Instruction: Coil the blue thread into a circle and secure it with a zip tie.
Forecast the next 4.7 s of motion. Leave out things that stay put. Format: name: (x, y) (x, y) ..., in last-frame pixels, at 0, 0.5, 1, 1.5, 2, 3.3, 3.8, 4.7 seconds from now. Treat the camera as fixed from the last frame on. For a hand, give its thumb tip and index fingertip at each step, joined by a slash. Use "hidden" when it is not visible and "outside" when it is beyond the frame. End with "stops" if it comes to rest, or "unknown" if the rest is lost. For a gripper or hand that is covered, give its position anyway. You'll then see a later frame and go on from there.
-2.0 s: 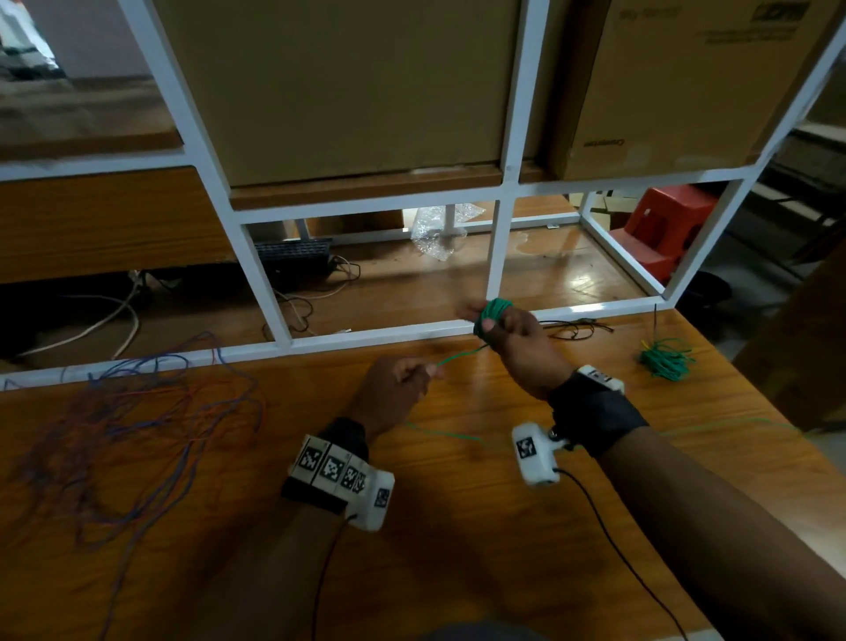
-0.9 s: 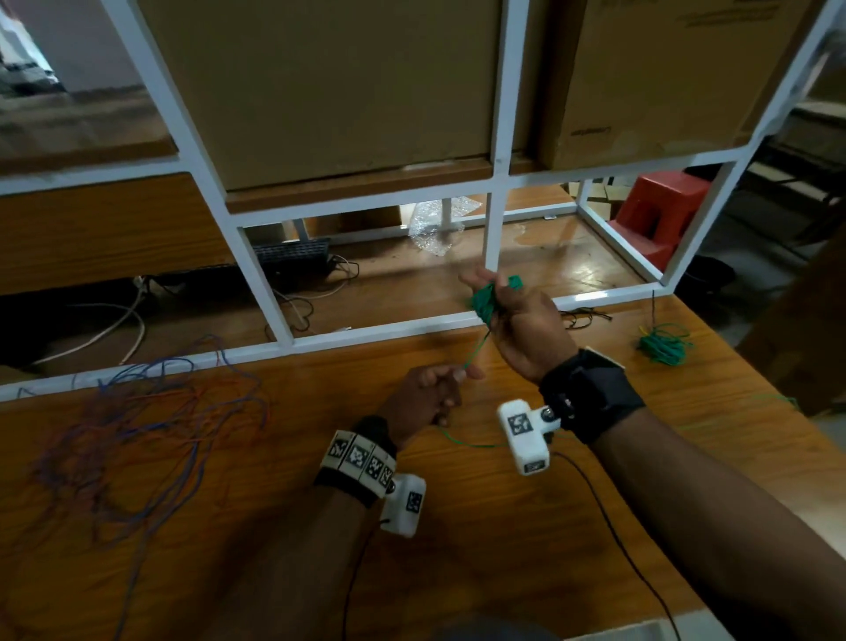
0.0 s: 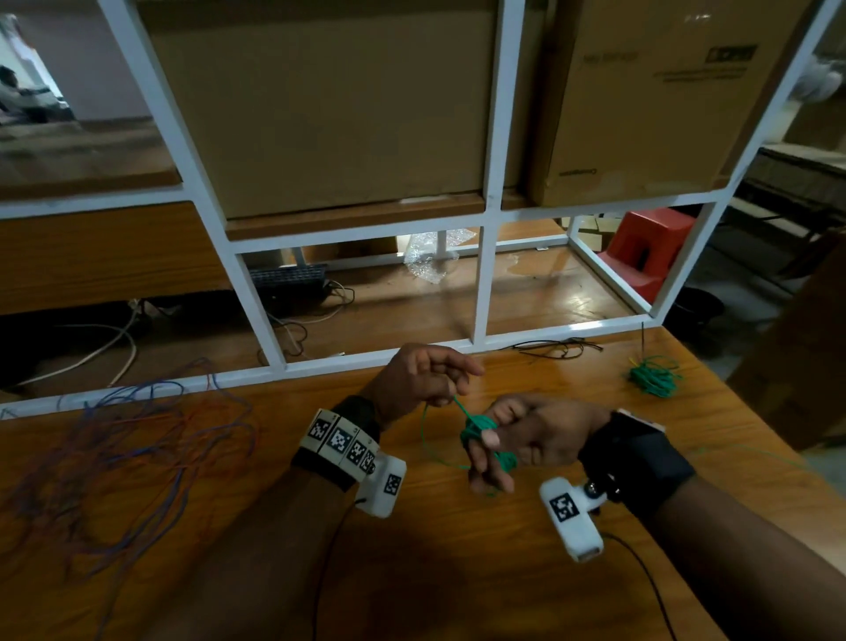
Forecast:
green wire coil: (485, 439) (535, 312) (480, 445) (473, 333) (486, 366) (457, 426) (455, 340) (475, 346)
left hand: (454, 388)/(476, 371) (476, 406)/(483, 411) (426, 365)/(428, 365) (452, 390)/(458, 396) (400, 388)/(402, 394) (398, 342)/(403, 347) (416, 372)/(424, 378) (441, 370)/(452, 379)
right hand: (479, 440)/(473, 464) (528, 299)/(501, 300) (457, 410)/(455, 463) (484, 308)/(453, 305) (468, 381)/(480, 394) (433, 423)/(438, 457) (456, 319)/(420, 330) (491, 313)/(447, 322)

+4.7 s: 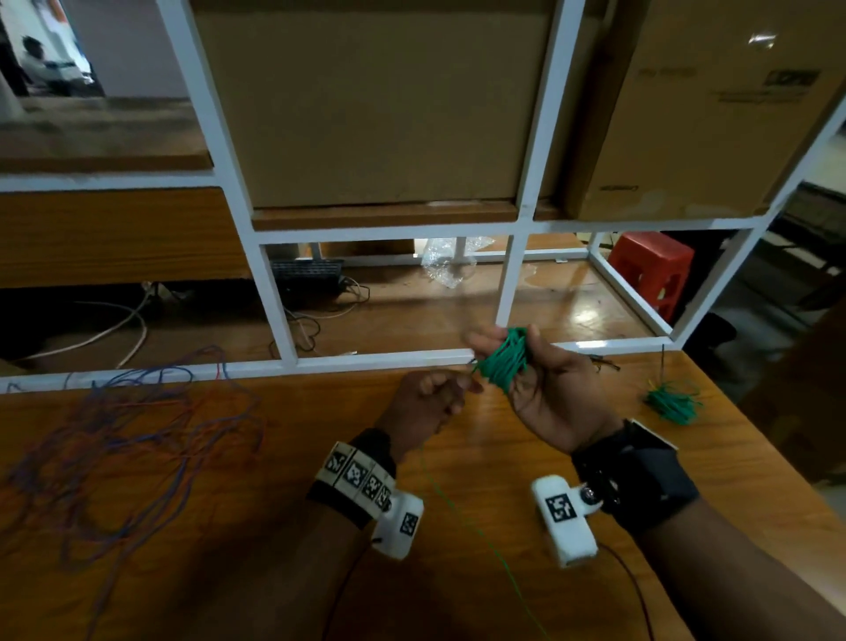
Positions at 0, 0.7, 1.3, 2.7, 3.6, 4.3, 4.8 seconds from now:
green wire coil: (505, 359) (497, 430) (547, 316) (481, 434) (484, 416) (517, 401) (523, 400)
left hand: (465, 380)/(475, 391) (461, 358)/(468, 367) (478, 389)/(487, 400) (455, 401)/(452, 399) (454, 376)/(457, 373) (461, 428)/(451, 402) (469, 402)/(477, 400)
right hand: (525, 327)/(480, 333) (468, 442)/(489, 473) (531, 309)/(503, 321) (465, 447)/(466, 472) (469, 402)/(464, 421) (494, 395)/(485, 405) (498, 395)/(494, 413)

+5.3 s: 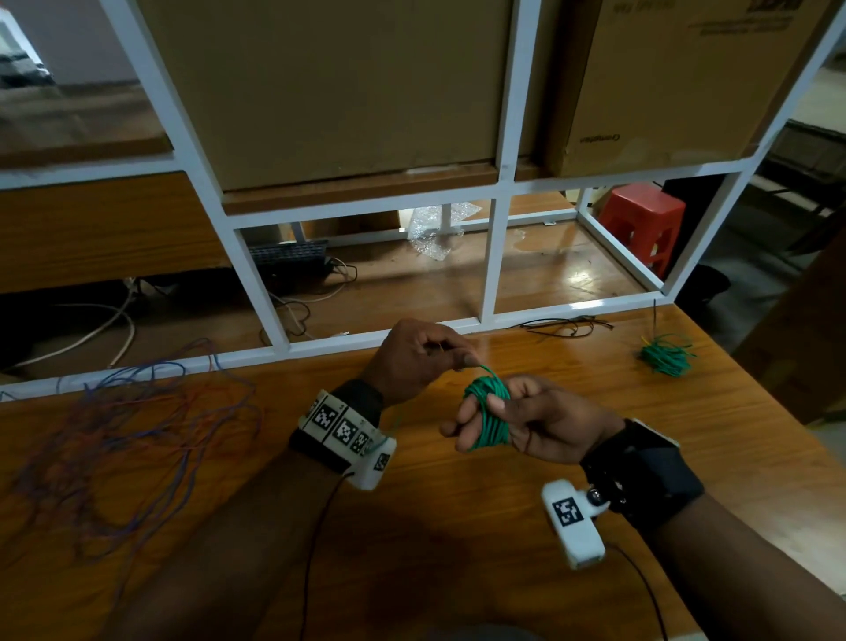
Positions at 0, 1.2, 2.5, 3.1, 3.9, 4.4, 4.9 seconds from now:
green wire coil: (488, 410) (501, 361) (503, 311) (464, 421) (474, 359) (477, 399) (467, 418)
left hand: (475, 356)/(475, 354) (455, 411)/(447, 375) (462, 360)/(472, 377) (425, 351)/(426, 347) (461, 378)/(438, 356) (467, 398)/(465, 393) (464, 424)/(452, 417)
right hand: (481, 400)/(454, 414) (472, 370)/(474, 377) (533, 276)/(478, 279) (452, 433)/(446, 454) (493, 333)/(461, 327) (496, 376)/(468, 372) (515, 381)/(437, 408)

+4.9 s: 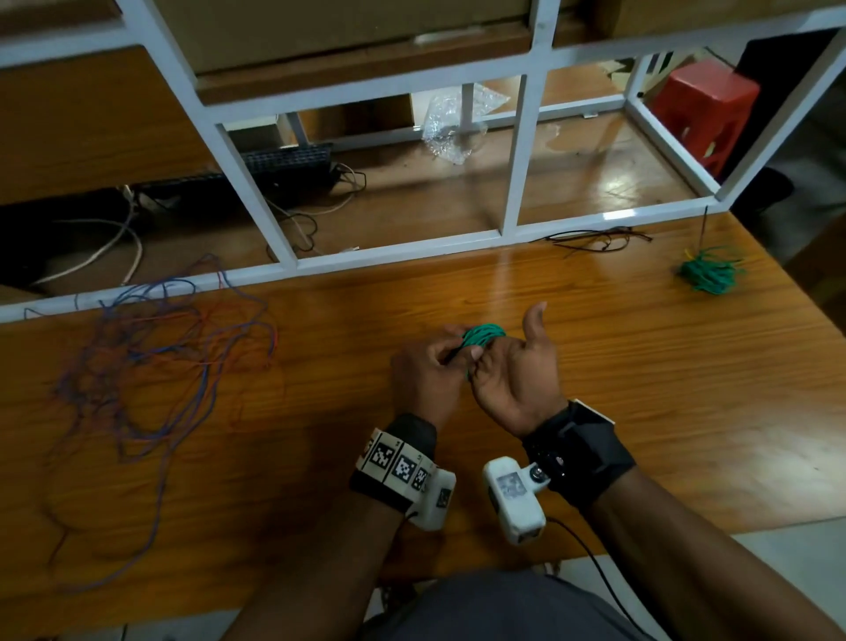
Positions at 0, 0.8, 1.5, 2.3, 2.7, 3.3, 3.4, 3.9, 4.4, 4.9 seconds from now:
green wire coil: (481, 338) (479, 354) (480, 373) (446, 326) (467, 330) (472, 336) (477, 336) (510, 317) (549, 314) (588, 298)
left hand: (477, 344)/(465, 337) (472, 379)/(462, 349) (471, 366)/(488, 350) (442, 290)/(444, 299) (450, 295)/(460, 313) (472, 309)/(478, 289) (484, 309)/(485, 278) (491, 275)/(512, 283) (545, 303)/(543, 302) (580, 282)/(577, 277)
right hand: (536, 299)/(449, 328) (470, 344)/(489, 375) (475, 371)/(460, 389) (473, 325)/(485, 294) (471, 336)/(481, 301) (476, 326)/(488, 295) (487, 323)/(477, 303) (521, 306)/(515, 301) (561, 302)/(557, 297) (602, 289)/(597, 269)

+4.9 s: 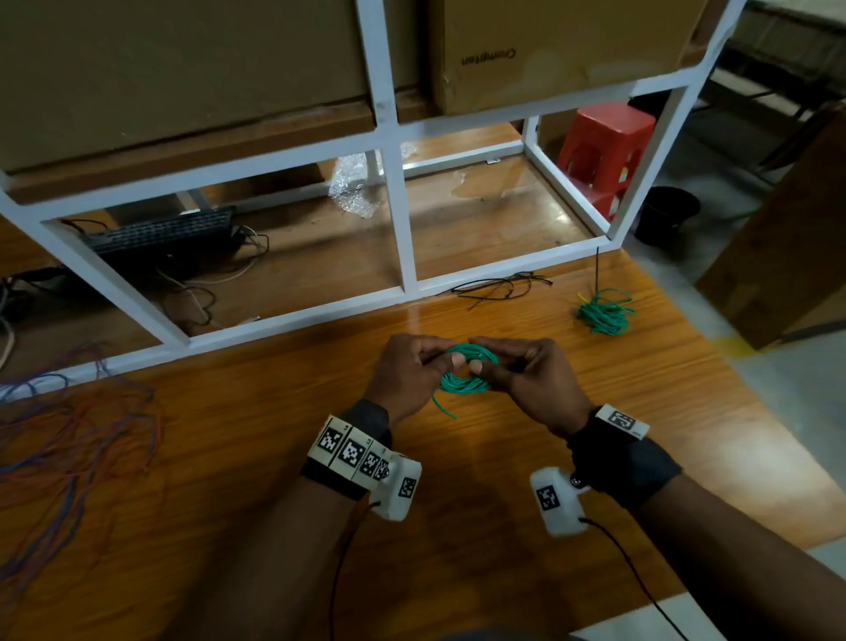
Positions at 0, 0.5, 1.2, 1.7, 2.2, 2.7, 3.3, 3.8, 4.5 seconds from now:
green wire coil: (467, 369) (443, 329) (431, 318) (412, 327) (387, 334) (426, 346) (423, 338) (412, 334) (412, 341)
black zip tie: hidden hidden hidden (472, 316) (431, 355) (419, 348) (420, 345) (412, 351) (419, 356)
left hand: (458, 353)/(458, 346) (433, 313)/(430, 312) (419, 307)/(416, 302) (397, 316)/(390, 312) (371, 329)/(363, 323) (409, 340)/(380, 327) (413, 338)/(387, 328) (405, 333)/(392, 322) (403, 339)/(392, 318)
right hand: (476, 361)/(473, 338) (533, 278)/(532, 282) (499, 278)/(500, 278) (506, 326)/(504, 338) (463, 364)/(469, 381) (448, 367)/(449, 375) (446, 373)/(443, 377) (459, 391)/(434, 365) (450, 347)/(448, 322)

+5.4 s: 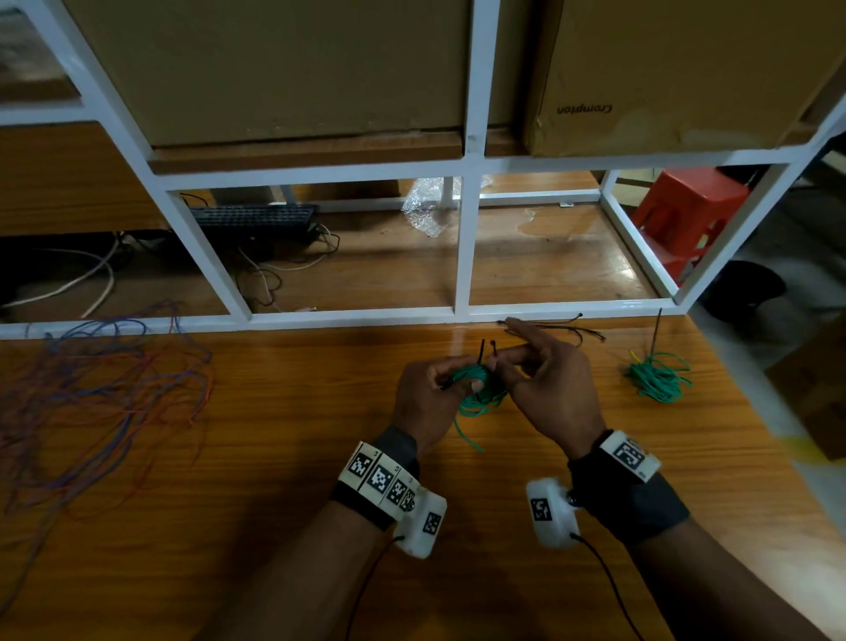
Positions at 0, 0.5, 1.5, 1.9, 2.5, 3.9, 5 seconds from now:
green wire coil: (476, 390) (478, 395) (470, 394) (471, 394) (470, 394) (490, 429) (567, 438)
black zip tie: (485, 362) (488, 368) (478, 364) (479, 365) (483, 369) (494, 402) (619, 401)
left hand: (477, 382)/(477, 355) (477, 383)/(473, 362) (469, 383)/(465, 360) (471, 384)/(466, 361) (467, 385)/(476, 356) (490, 414)/(493, 393) (574, 416)/(573, 407)
right hand: (494, 361)/(503, 323) (506, 362)/(500, 351) (500, 365)/(491, 356) (500, 369)/(491, 360) (489, 379)/(488, 380) (579, 327)/(550, 334) (596, 410)/(599, 419)

